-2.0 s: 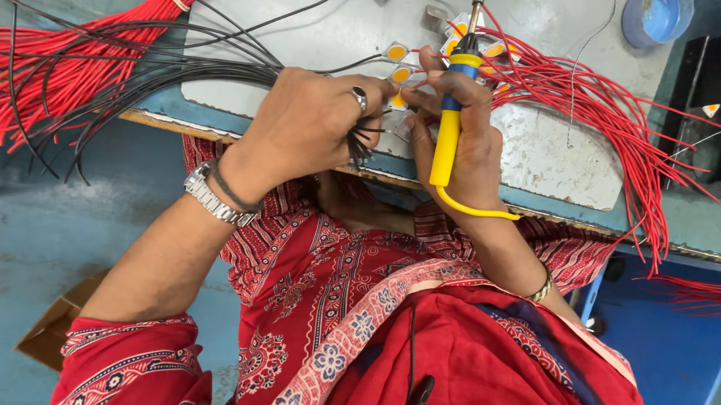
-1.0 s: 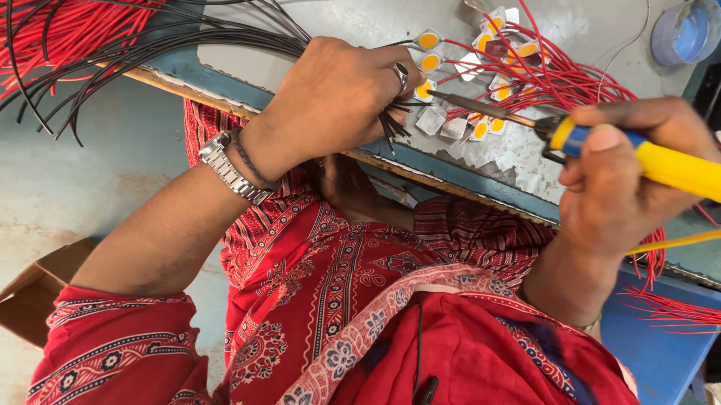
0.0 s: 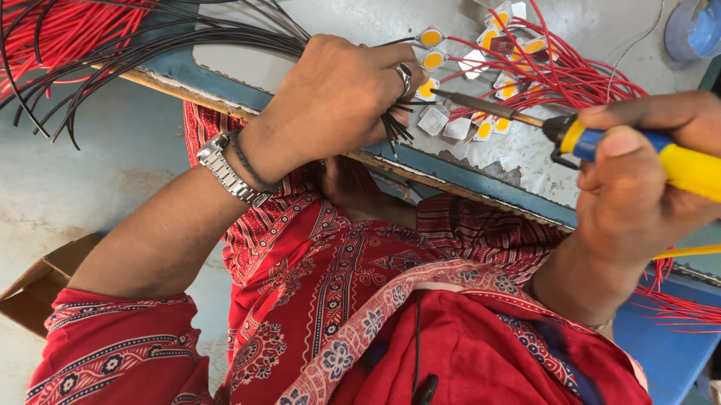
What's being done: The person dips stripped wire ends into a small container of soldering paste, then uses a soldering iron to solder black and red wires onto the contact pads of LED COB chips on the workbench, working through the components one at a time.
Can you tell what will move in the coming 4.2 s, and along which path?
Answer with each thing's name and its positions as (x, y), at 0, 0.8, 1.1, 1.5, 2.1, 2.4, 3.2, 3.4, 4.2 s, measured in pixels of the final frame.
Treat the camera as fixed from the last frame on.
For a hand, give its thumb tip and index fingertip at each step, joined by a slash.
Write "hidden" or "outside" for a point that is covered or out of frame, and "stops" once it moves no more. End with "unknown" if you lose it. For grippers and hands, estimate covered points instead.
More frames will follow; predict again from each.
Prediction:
yellow and blue soldering iron: (588, 142) (508, 68) (482, 37) (486, 49) (499, 55) (511, 76) (487, 65) (491, 59) (499, 73)
bundle of black wires: (242, 36) (218, 38) (229, 41) (241, 45) (234, 52) (253, 56) (237, 62) (238, 58) (244, 53)
yellow and white LED chip: (427, 88) (447, 50) (445, 53) (443, 57) (448, 53) (433, 60) stops
yellow and white LED chip: (433, 119) (430, 114) (436, 99) (440, 80) (442, 59) (439, 103) (420, 108) stops
left hand: (397, 105)/(397, 90) (403, 59)/(393, 33) unknown
right hand: (622, 122)/(601, 129) (446, 120)/(490, 79) (434, 110)/(460, 59) (434, 82)/(475, 41) (454, 63)/(490, 37) (455, 109)/(489, 85) (423, 117)/(473, 60) (428, 112)/(475, 59) (431, 123)/(480, 77)

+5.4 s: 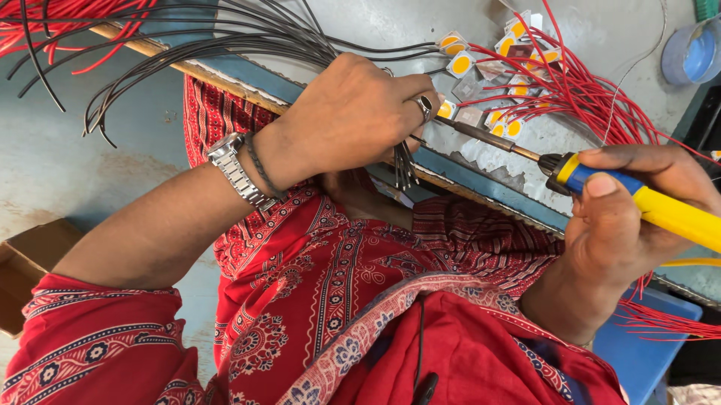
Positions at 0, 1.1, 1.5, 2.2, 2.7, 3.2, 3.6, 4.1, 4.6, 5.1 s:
yellow and blue soldering iron: (584, 178) (581, 168) (594, 165) (570, 170) (560, 166) (570, 169) (582, 170) (553, 174) (572, 173) (503, 62)
bundle of black wires: (270, 47) (270, 48) (271, 47) (258, 47) (258, 54) (255, 53) (254, 53) (255, 53) (255, 52) (254, 39)
yellow and white LED chip: (446, 109) (446, 109) (446, 109) (446, 109) (446, 109) (446, 109) (446, 109) (446, 109) (446, 109) (429, 103)
left hand: (415, 145)/(414, 114) (415, 143)/(408, 115) (416, 145)/(409, 119) (390, 140)/(383, 128) (398, 145)/(399, 124) (400, 146)/(404, 116) (401, 147)/(396, 122) (400, 143)/(395, 121) (401, 144)/(405, 113) (404, 125)/(403, 106)
right hand: (607, 174)/(637, 167) (599, 165)/(607, 159) (623, 164)/(623, 159) (582, 169)/(591, 156) (565, 154)/(573, 148) (571, 172)/(585, 160) (590, 171)/(597, 160) (563, 178)/(573, 164) (605, 172)/(613, 164) (451, 103)/(480, 73)

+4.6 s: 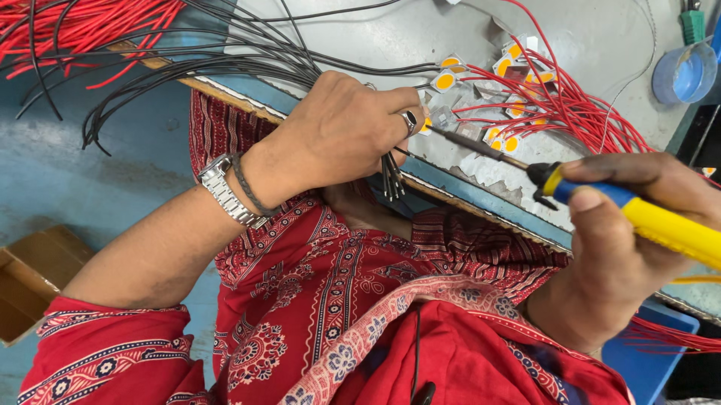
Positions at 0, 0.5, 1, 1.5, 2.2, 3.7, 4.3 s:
yellow and blue soldering iron: (568, 187) (501, 79) (509, 108) (502, 106) (498, 106) (559, 205) (568, 203)
bundle of black wires: (259, 66) (258, 55) (220, 39) (255, 78) (264, 74) stops
yellow and white LED chip: (426, 125) (428, 116) (444, 23) (442, 55) stops
left hand: (400, 156)/(405, 126) (403, 138)/(403, 120) (407, 43)/(405, 22) (407, 127)/(413, 100) (391, 132)/(397, 119) (407, 136)/(413, 115) (392, 135)/(399, 121)
right hand: (600, 187)/(608, 178) (450, 117)/(478, 90) (444, 128)/(482, 112) (435, 132)/(483, 113) (436, 126)/(478, 109) (579, 203)/(580, 197) (588, 198)/(588, 192)

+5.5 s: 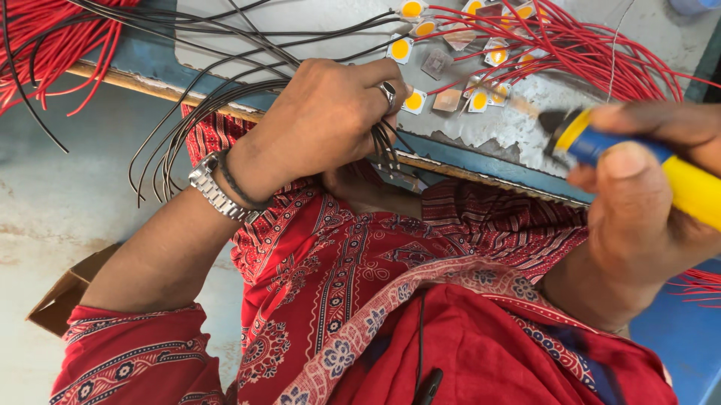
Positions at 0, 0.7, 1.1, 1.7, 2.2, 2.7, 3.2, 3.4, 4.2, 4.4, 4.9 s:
yellow and blue soldering iron: (588, 142) (501, 5) (512, 56) (504, 78) (503, 88) (519, 94) (690, 160) (657, 190) (562, 174) (557, 176) (601, 179)
bundle of black wires: (250, 89) (236, 88) (243, 90) (241, 80) (250, 71) (254, 64) stops
yellow and white LED chip: (413, 101) (404, 46) stops
yellow and white LED chip: (447, 100) (435, 95) (428, 93) (430, 101) (433, 105) (432, 108) (423, 113) stops
left hand: (376, 125)/(383, 110) (370, 18)/(373, 0) (397, 93)/(408, 67) (391, 110)/(402, 100) (394, 119)/(404, 102) (398, 133)/(398, 118) (405, 127)/(403, 117) (405, 134)/(402, 119) (405, 134)/(411, 120) (405, 132)/(409, 120) (396, 137)/(392, 133)
right hand: (629, 147)/(624, 128) (440, 77)/(466, 38) (431, 99)/(477, 71) (440, 109)/(477, 88) (439, 121)/(477, 100) (466, 127)/(507, 101) outside/(716, 162) (696, 201)/(688, 169) (575, 168)/(586, 157) (571, 173)/(582, 164) (622, 171)/(621, 163)

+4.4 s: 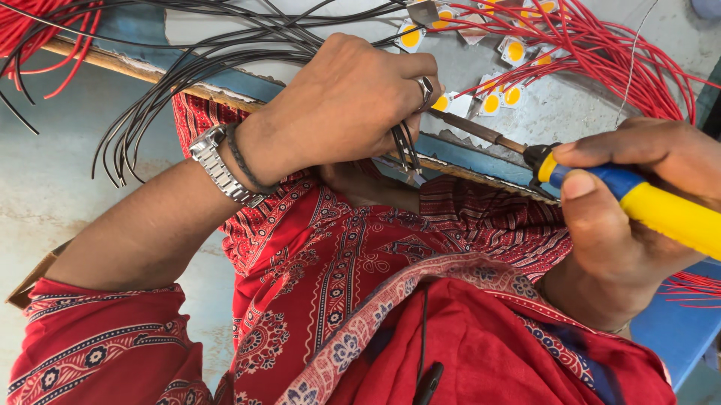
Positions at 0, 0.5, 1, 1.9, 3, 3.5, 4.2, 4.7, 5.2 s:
yellow and blue soldering iron: (564, 172) (608, 175) (558, 170) (562, 160) (630, 96) (634, 46) (526, 44) (524, 21) (517, 37)
bundle of black wires: (254, 46) (250, 43) (246, 64) (240, 64) (237, 63) (205, 54) (254, 94) (258, 91) (256, 77)
yellow and white LED chip: (439, 102) (439, 102) (439, 102) (439, 102) (423, 102) (418, 72) (410, 25) stops
yellow and white LED chip: (458, 105) (458, 105) (458, 105) (458, 105) (458, 105) (458, 105) (459, 96) (450, 83) (446, 87)
left hand: (406, 121)/(412, 108) (397, 125)/(393, 121) (391, 135)/(380, 132) (394, 128)/(382, 121) (393, 116)/(389, 104) (415, 62)/(418, 46) (439, 112)/(438, 102) (425, 79)/(433, 42) (418, 103)/(418, 91)
right hand: (581, 170)/(591, 159) (631, 169)/(629, 160) (570, 166)/(579, 158) (574, 163)/(584, 154) (635, 121)/(635, 97) (556, 75)/(618, 40) (456, 104)/(501, 68) (457, 82)/(502, 49) (449, 94)/(492, 64)

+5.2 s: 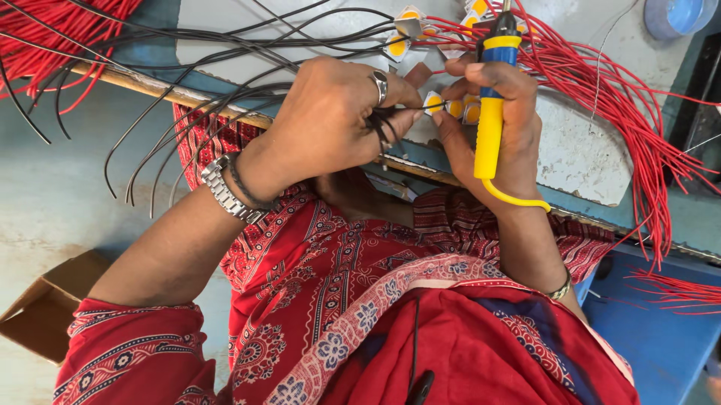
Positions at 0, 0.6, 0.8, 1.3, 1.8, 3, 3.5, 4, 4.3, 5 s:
yellow and blue soldering iron: (499, 58) (490, 67) (506, 72) (674, 175) (582, 163) (569, 165) (564, 165) (569, 165) (569, 164) (505, 84)
bundle of black wires: (254, 93) (258, 88) (257, 88) (259, 90) (271, 88) (276, 87) (276, 88) (275, 88) (277, 87) (247, 91)
yellow and white LED chip: (434, 102) (432, 107) (437, 104) (437, 104) (437, 104) (437, 104) (437, 104) (437, 104) (437, 104) (447, 50)
left hand: (408, 119)/(408, 108) (402, 126)/(401, 112) (399, 126)/(406, 112) (404, 127)/(413, 107) (408, 129)/(407, 115) (410, 126)/(406, 117) (401, 121)/(405, 117) (402, 122)/(402, 118) (401, 123)/(403, 118) (408, 66)/(413, 45)
right hand: (438, 112)/(477, 83) (433, 118)/(470, 85) (444, 122)/(490, 86) (692, 186)/(688, 167) (606, 157)/(614, 153) (575, 167)/(585, 160) (559, 169)/(571, 162) (564, 166)/(576, 155) (578, 165)/(598, 143) (459, 120)/(489, 96)

